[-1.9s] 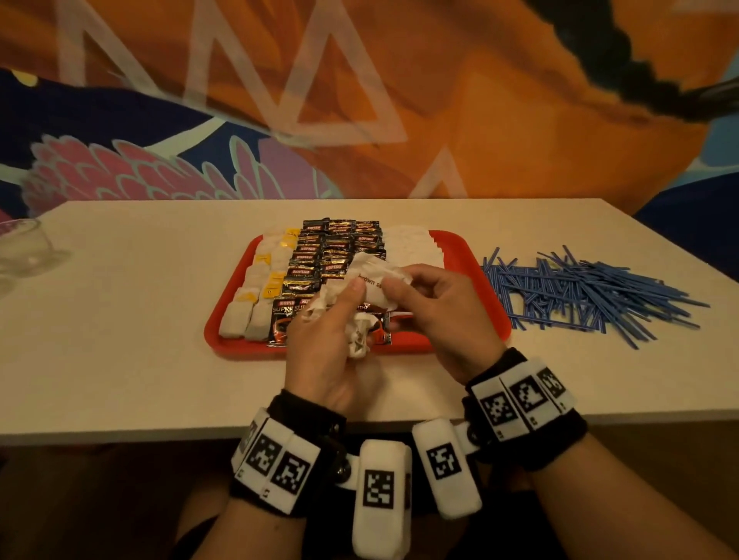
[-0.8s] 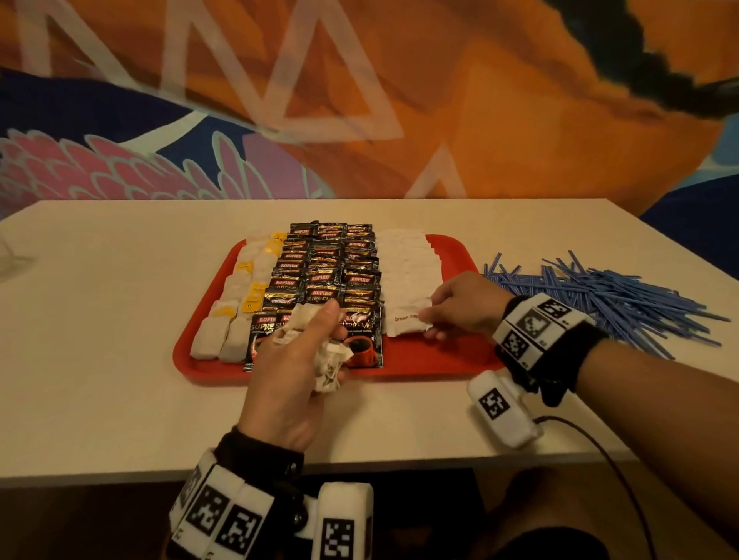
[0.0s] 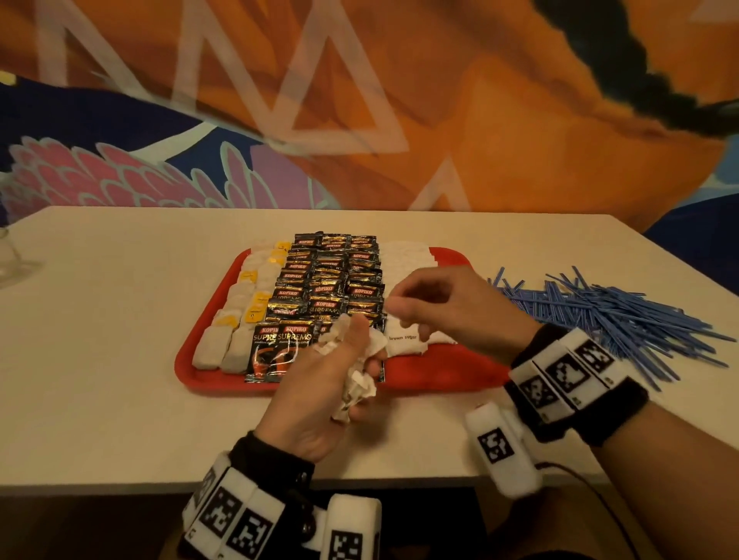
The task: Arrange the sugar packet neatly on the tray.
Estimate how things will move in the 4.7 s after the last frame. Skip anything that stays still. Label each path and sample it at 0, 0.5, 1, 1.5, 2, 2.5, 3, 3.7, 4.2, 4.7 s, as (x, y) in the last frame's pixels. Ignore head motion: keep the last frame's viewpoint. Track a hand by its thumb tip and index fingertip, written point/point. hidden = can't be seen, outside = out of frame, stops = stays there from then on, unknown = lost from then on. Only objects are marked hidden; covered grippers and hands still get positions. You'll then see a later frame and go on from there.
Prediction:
bunch of white sugar packets: (352, 372) (337, 375) (340, 359) (340, 356) (342, 363) (343, 368) (352, 374) (354, 386) (362, 381) (357, 377)
white sugar packet: hidden (378, 335) (373, 313) (440, 307) (440, 339) (433, 342) hidden hidden hidden hidden
white sugar packet: hidden hidden hidden hidden hidden hidden hidden (381, 330) (393, 336) (392, 341)
left hand: (363, 315)/(383, 346) (370, 331)/(377, 326) (360, 302)/(362, 311) (347, 295)/(360, 312) (351, 305)/(361, 323) (349, 309)/(362, 325) (320, 292)/(375, 334) (377, 330)/(386, 339) (383, 331)/(387, 333) (365, 318)/(373, 325)
right hand: (383, 308)/(388, 310) (379, 335)/(376, 333) (386, 325)/(389, 325) (445, 311)/(451, 318) (448, 343)/(465, 335) (429, 350)/(418, 331) (376, 322)/(375, 326) (389, 320)/(394, 315) (396, 309)/(394, 321) (393, 344)/(400, 346)

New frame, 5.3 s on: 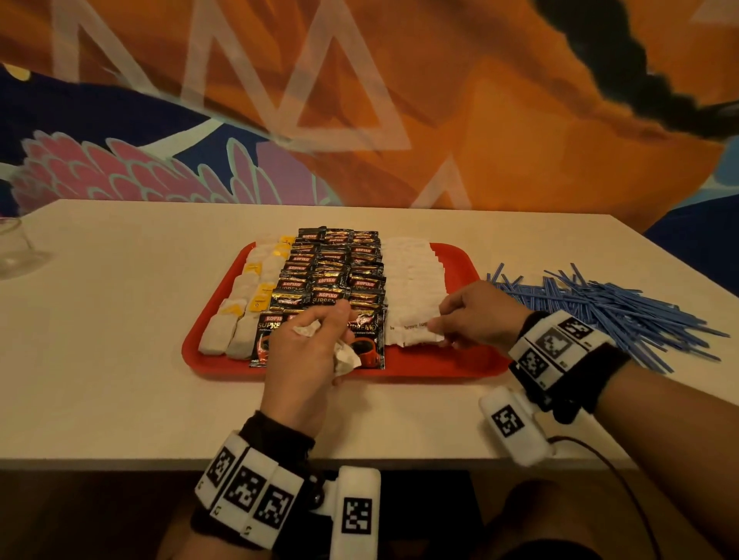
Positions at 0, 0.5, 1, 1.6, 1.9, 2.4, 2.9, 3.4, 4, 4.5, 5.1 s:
bunch of white sugar packets: (342, 357) (336, 359) (330, 360) (356, 378) (350, 374) (358, 371) (365, 362) (358, 360) (349, 365) (352, 367) (354, 358)
white sugar packet: hidden hidden hidden (360, 332) (379, 311) (389, 316) (387, 327) (426, 306) (443, 341) (436, 343) hidden
left hand: (345, 299)/(356, 313) (336, 304)/(349, 319) (313, 291)/(347, 325) (339, 288)/(389, 324) (369, 315)/(372, 315) (362, 315)/(370, 316) (362, 293)/(371, 316) (348, 291)/(361, 314) (340, 300)/(355, 325) (341, 300)/(357, 326) (320, 290)/(367, 320)
right hand: (431, 328)/(437, 331) (412, 339)/(433, 335) (405, 339)/(398, 323) (363, 332)/(367, 337) (398, 313)/(401, 313) (428, 281)/(415, 298) (391, 344)/(408, 342) (433, 312)/(439, 310) (448, 336)/(460, 338) (435, 344)/(425, 332) (355, 356)/(371, 363)

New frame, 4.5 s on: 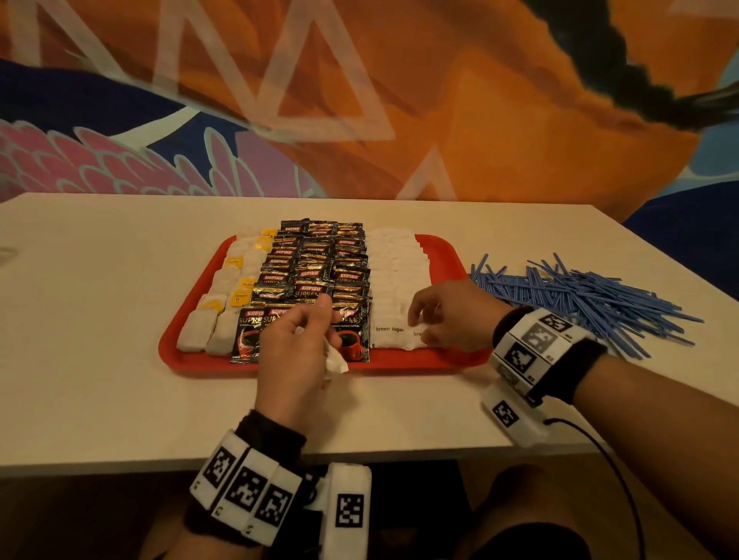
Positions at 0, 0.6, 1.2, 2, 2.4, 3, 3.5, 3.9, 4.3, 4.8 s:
bunch of white sugar packets: (335, 360) (336, 352) (349, 366) (350, 373) (355, 368) (351, 362) (327, 368) (324, 368) (323, 361) (325, 344)
white sugar packet: hidden hidden (351, 322) (381, 313) (384, 313) (384, 315) (392, 339) (390, 343) stops
left hand: (322, 293)/(340, 319) (300, 283)/(349, 312) (367, 328)/(367, 325) (369, 301)/(373, 318) (367, 308)/(371, 309) (357, 290)/(365, 301) (331, 299)/(336, 321) (328, 300)/(334, 323) (302, 286)/(329, 319) (297, 265)/(346, 315)
right hand: (420, 335)/(410, 324) (337, 349)/(354, 356) (369, 320)/(367, 326) (378, 312)/(377, 304) (398, 291)/(391, 301) (386, 319)/(390, 315) (399, 333)/(406, 323) (391, 332)/(409, 313) (383, 326)/(378, 319) (327, 347)/(328, 336)

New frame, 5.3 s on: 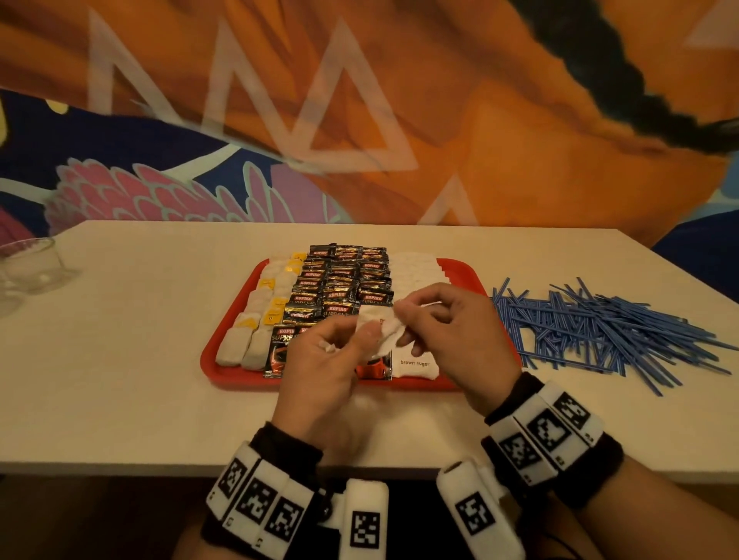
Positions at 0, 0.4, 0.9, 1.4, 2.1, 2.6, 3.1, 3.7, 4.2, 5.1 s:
bunch of white sugar packets: hidden hidden hidden hidden hidden (349, 377) (367, 396) hidden hidden hidden
white sugar packet: (380, 327) (376, 325) (391, 338) (445, 334) (450, 365) stops
white sugar packet: hidden hidden hidden hidden hidden hidden (373, 373) (390, 341) (380, 336) (388, 347)
left hand: (377, 325)/(378, 323) (363, 314)/(372, 324) (385, 324)/(391, 322) (351, 315)/(368, 330) (350, 322)/(369, 338) (317, 312)/(367, 331) (366, 316)/(408, 339) (390, 344)/(390, 338) (379, 326)/(380, 328) (381, 326)/(385, 329)
right hand: (394, 306)/(400, 308) (386, 334)/(384, 325) (405, 304)/(410, 310) (450, 334)/(455, 343) (445, 353)/(456, 334) (420, 349)/(417, 336) (375, 368)/(379, 364) (396, 344)/(407, 338) (408, 347)/(415, 322) (394, 358)/(394, 347)

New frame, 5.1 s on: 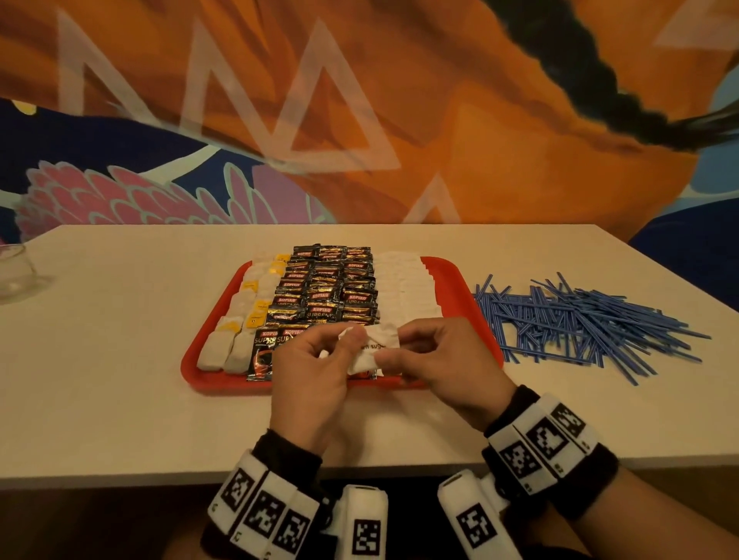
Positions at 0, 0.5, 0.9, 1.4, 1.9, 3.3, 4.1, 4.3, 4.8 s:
white sugar packet: (371, 346) (404, 314) (397, 363) stops
white sugar packet: hidden hidden hidden hidden (357, 359) (409, 334) (433, 355) (429, 358) (425, 364)
left hand: (363, 325)/(367, 328) (337, 316)/(342, 320) (330, 324)/(337, 328) (301, 313)/(331, 329) (311, 293)/(376, 319) (378, 338)/(404, 324) (358, 354)/(362, 318) (346, 361)/(351, 330) (312, 372)/(319, 354)
right hand: (377, 357)/(376, 346) (411, 313)/(418, 314) (402, 362)/(411, 353) (399, 358)/(391, 352) (356, 376)/(360, 369) (409, 344)/(410, 315) (436, 361)/(432, 345) (428, 362)/(423, 348) (421, 363)/(411, 354)

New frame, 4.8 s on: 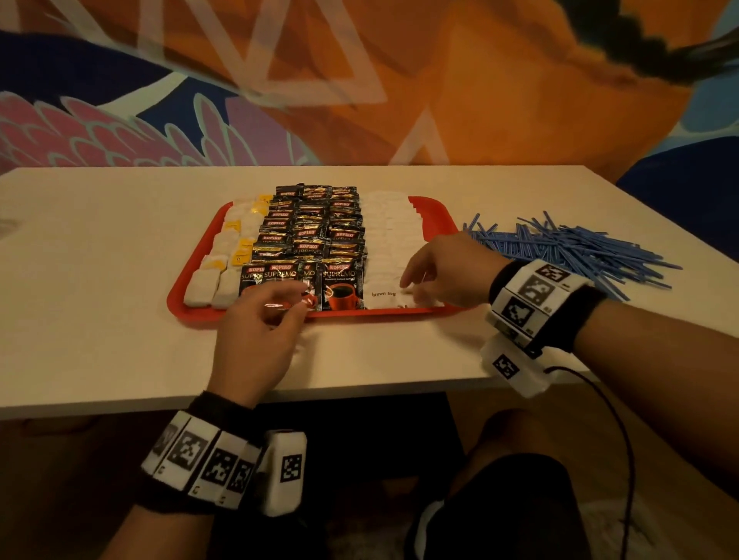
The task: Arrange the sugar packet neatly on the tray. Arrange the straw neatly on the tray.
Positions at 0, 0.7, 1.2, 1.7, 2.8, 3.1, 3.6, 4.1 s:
pile of blue straws: (572, 251) (572, 251) (573, 247) (586, 249) (596, 251) stops
bundle of blue straws: hidden hidden (521, 246) (544, 240) (508, 204) stops
left hand: (301, 302)/(308, 283) (438, 241)/(428, 222) (525, 267)/(484, 245) (561, 263)/(513, 246) (506, 213)/(511, 221) (512, 212)/(523, 219) (505, 212)/(515, 202) (521, 182)/(520, 203)
right hand: (410, 293)/(400, 285) (556, 258)/(558, 246) (553, 266)/(542, 240) (611, 271)/(617, 249) (621, 305)/(649, 294) stops

